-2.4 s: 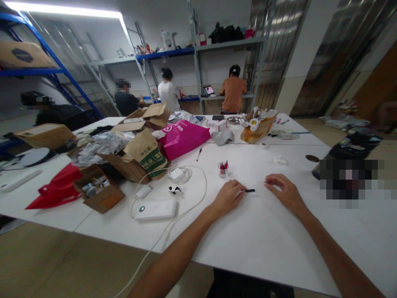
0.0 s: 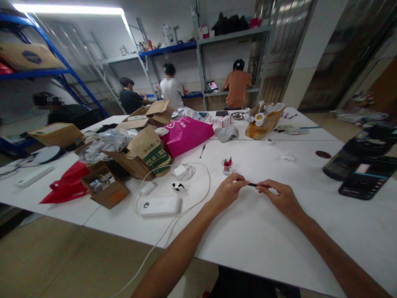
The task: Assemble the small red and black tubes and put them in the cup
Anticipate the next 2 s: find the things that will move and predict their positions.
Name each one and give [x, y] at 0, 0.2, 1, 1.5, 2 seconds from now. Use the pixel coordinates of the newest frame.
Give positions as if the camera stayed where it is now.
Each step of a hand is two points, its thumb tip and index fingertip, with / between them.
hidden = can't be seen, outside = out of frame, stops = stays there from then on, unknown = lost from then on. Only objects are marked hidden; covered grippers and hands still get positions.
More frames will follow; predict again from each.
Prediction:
small black tube: [252, 185] [252, 186] [253, 185] [253, 184] [232, 158]
left hand: [242, 185]/[251, 184] [242, 186]/[252, 184] [244, 185]/[251, 184] [246, 186]/[252, 183] [214, 162]/[217, 161]
right hand: [258, 188]/[258, 188] [259, 186]/[259, 194] [260, 186]/[262, 195] [259, 185]/[261, 193] [233, 155]/[239, 161]

